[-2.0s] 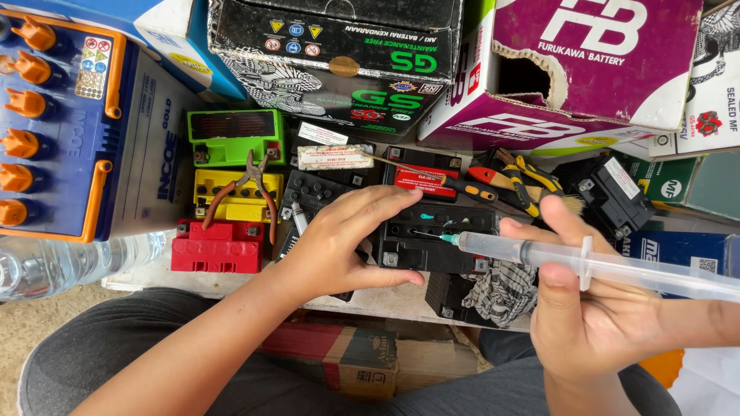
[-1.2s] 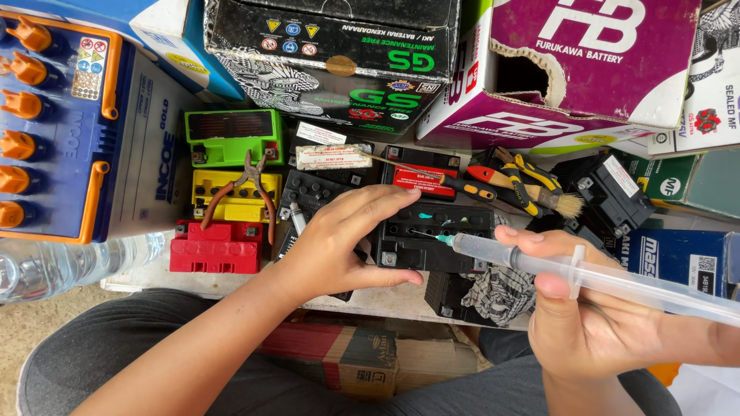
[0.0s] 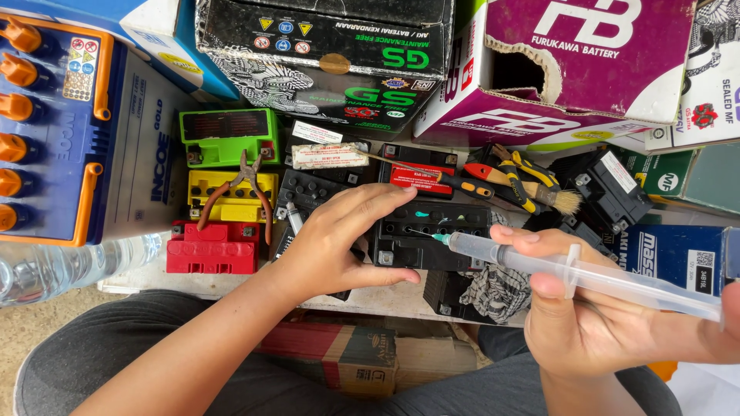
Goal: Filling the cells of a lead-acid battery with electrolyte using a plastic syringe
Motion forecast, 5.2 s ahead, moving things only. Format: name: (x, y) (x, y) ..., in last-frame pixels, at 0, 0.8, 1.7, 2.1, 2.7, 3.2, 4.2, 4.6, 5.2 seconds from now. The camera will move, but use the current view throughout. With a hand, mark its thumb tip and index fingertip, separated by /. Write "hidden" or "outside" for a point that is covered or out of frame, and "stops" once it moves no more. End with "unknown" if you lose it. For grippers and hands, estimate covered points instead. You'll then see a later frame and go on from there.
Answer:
clear plastic syringe with needle: (567, 270) (563, 270) (588, 237) (583, 210) (563, 182) (527, 182) (559, 200) (566, 198) (528, 201)
right hand: (556, 272)/(712, 299) (553, 272)/(707, 292) (596, 244)/outside (609, 213)/(695, 135) (676, 170)/(575, 144) (598, 174)/(522, 124) (678, 197)/(528, 234) (695, 192)/(538, 238) (611, 201)/(506, 198)

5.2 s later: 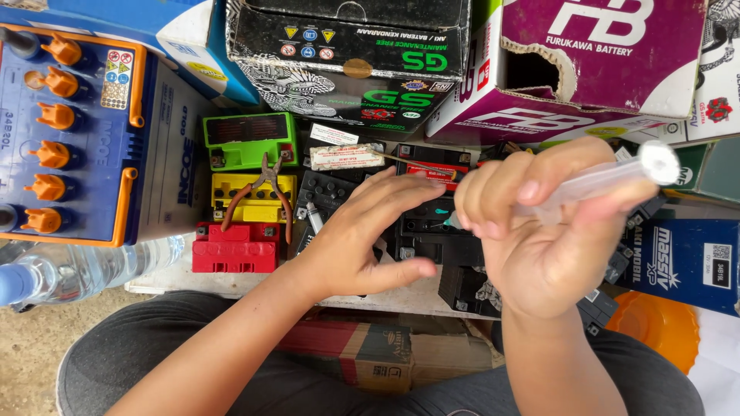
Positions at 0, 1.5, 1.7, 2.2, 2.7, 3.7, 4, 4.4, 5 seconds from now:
clear plastic syringe with needle: (553, 195) (498, 185) (512, 192) (591, 206) (623, 214) (590, 232) (551, 241) (559, 263) (559, 262)
left hand: (434, 272)/(437, 195) (460, 230)/(475, 192) (471, 235)/(485, 192) (435, 298)/(437, 159) (421, 274)/(430, 202) stops
right hand: (633, 193)/(530, 193) (554, 149)/(512, 126) (596, 163)/(550, 136) (726, 207)/(684, 157) outside/(723, 174) (725, 256)/(639, 233) (725, 321)/(591, 254) (703, 288)/(592, 284) (708, 287)/(600, 283)

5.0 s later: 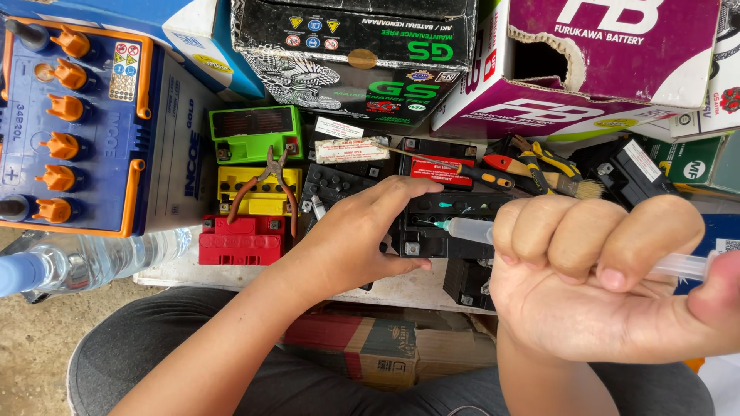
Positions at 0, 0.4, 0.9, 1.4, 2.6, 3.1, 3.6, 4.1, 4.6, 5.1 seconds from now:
clear plastic syringe with needle: (572, 247) (576, 246) (571, 236) (519, 186) (485, 168) (499, 184) (638, 195) (673, 217) (646, 219) (611, 238)
left hand: (426, 270)/(439, 191) (426, 270)/(439, 191) (425, 269)/(439, 191) (447, 239)/(464, 169) (441, 221)/(459, 184) (446, 223)/(465, 187) (437, 283)/(441, 152) (425, 267)/(437, 191) (422, 264)/(433, 187) (421, 265)/(431, 187)
right hand: (730, 268)/(615, 269) (734, 261)/(613, 269) (737, 257)/(607, 256) (590, 172)/(567, 150) (546, 124)/(523, 109) (582, 166)/(543, 130) (713, 208)/(660, 143) outside/(717, 185) outside/(640, 245) outside/(612, 270)

